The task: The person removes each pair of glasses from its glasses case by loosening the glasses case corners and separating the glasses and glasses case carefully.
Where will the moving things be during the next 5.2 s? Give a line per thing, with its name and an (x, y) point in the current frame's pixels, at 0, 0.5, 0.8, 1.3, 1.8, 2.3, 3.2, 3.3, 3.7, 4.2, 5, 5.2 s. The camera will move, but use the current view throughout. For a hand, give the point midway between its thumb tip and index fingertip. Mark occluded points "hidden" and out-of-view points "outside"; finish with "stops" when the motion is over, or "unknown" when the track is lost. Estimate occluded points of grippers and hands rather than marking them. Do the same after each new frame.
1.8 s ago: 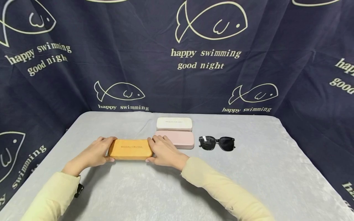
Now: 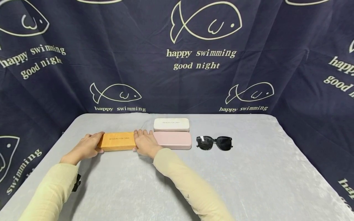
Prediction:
left hand: (106, 142) (106, 143) (106, 143) (114, 141) (130, 139) (145, 141) (156, 142) (157, 143) (159, 141) stops
right hand: (136, 140) (136, 140) (136, 140) (142, 138) (157, 136) (172, 136) (185, 141) stops

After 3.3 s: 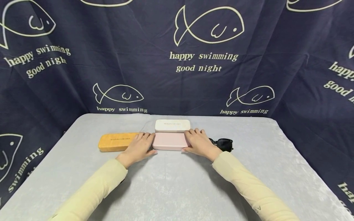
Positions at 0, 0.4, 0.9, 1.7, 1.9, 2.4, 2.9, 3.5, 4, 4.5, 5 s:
pink glasses case: (171, 141) (172, 141) (172, 141) (172, 140) (172, 141) (172, 145) (173, 150) (173, 155) stops
left hand: (159, 143) (161, 142) (161, 141) (161, 140) (161, 140) (160, 146) (160, 151) (160, 155) stops
right hand: (186, 142) (188, 142) (187, 142) (188, 141) (189, 142) (188, 147) (189, 152) (190, 157) stops

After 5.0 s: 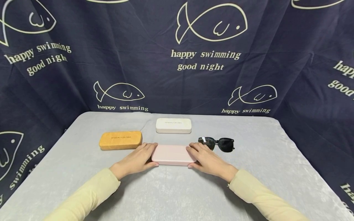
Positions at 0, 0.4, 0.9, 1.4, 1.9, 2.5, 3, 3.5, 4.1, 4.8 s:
right hand: (190, 157) (190, 157) (190, 156) (190, 155) (191, 154) (190, 152) (190, 150) (190, 144) (191, 139) (191, 138)

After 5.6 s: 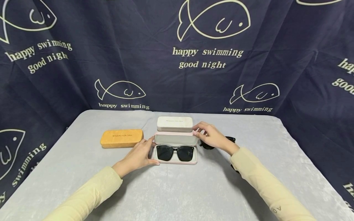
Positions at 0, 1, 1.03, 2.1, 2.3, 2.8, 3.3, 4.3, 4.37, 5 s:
right hand: (196, 132) (188, 139) (188, 139) (181, 152) stops

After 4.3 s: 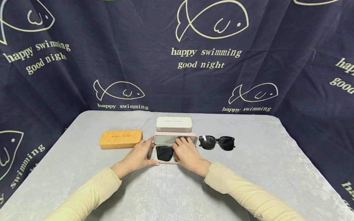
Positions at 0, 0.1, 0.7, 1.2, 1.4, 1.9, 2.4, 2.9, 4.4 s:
black square-lens sunglasses: (173, 152) (173, 152) (173, 152) (173, 152) (175, 151) (179, 151) (188, 152) (195, 153) (218, 155)
right hand: (178, 151) (179, 151) (179, 151) (179, 151) (180, 150) (185, 150) (192, 151) (200, 151) (225, 156)

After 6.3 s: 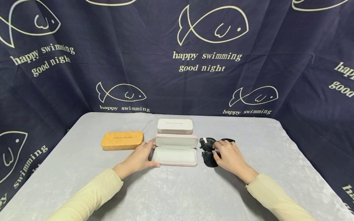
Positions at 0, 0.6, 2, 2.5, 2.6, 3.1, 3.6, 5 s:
right hand: (218, 151) (206, 143) (194, 138) (192, 137) (191, 135) (192, 135) (191, 137) (190, 146)

